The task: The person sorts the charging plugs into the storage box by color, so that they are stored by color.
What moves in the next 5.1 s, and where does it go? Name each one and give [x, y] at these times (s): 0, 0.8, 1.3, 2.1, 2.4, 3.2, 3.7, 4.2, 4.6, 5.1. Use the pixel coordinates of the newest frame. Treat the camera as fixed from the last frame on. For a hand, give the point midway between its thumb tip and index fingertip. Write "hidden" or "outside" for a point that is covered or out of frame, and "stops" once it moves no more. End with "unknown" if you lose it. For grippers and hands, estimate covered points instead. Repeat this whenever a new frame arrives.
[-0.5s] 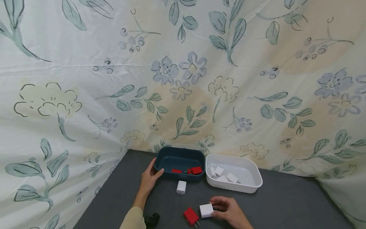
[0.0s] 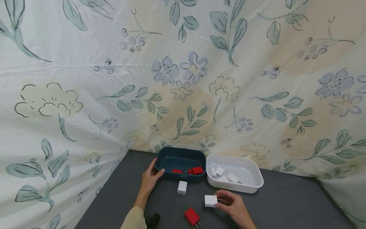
white charging plug: [211, 201] [217, 189] [223, 183] [233, 178] [238, 176] [245, 176] [245, 180] stops
right hand: [217, 199] [224, 189] [229, 184] [241, 179] [245, 177] [252, 177] [253, 177] [253, 178] [248, 179] [239, 180]

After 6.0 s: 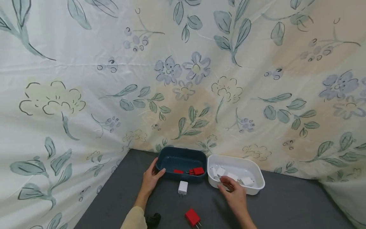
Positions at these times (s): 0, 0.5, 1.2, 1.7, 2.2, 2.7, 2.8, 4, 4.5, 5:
white charging plug: [183, 187] [183, 187] [183, 187] [183, 187] [183, 187] [183, 187] [183, 187] [186, 189] [190, 189] [193, 188]
right hand: [221, 182] [203, 185] [195, 187] [191, 187] [189, 187] [187, 188] [187, 189] [190, 190] [193, 190] [197, 189]

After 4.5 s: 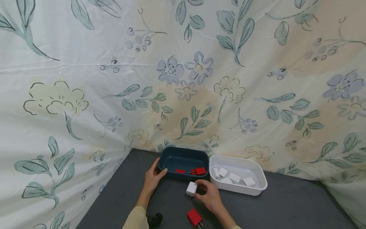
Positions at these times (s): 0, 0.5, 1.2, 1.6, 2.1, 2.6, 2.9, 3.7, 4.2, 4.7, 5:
white charging plug: [192, 189] [195, 189] [201, 186] [207, 183] [211, 180] [219, 176] [223, 173] [232, 168] [237, 165] [242, 163] [244, 171]
right hand: [195, 190] [199, 189] [205, 188] [212, 184] [216, 181] [223, 177] [228, 175] [238, 169] [241, 167] [247, 165] [251, 166]

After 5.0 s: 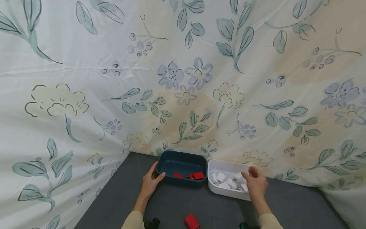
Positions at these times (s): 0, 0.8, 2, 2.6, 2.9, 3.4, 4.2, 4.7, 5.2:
right hand: [249, 171] [244, 173] [230, 182] [220, 189] [214, 192] [203, 200] [192, 214] [191, 216] [191, 219]

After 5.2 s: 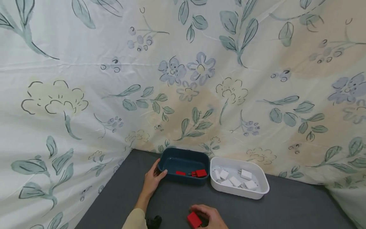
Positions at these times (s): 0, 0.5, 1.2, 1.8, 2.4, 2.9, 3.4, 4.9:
red charging plug: [194, 220] [194, 220] [194, 218] [197, 198] [200, 188] [198, 178] [196, 173] [189, 172]
right hand: [193, 217] [194, 217] [194, 215] [197, 197] [199, 186] [198, 177] [195, 171] [202, 167]

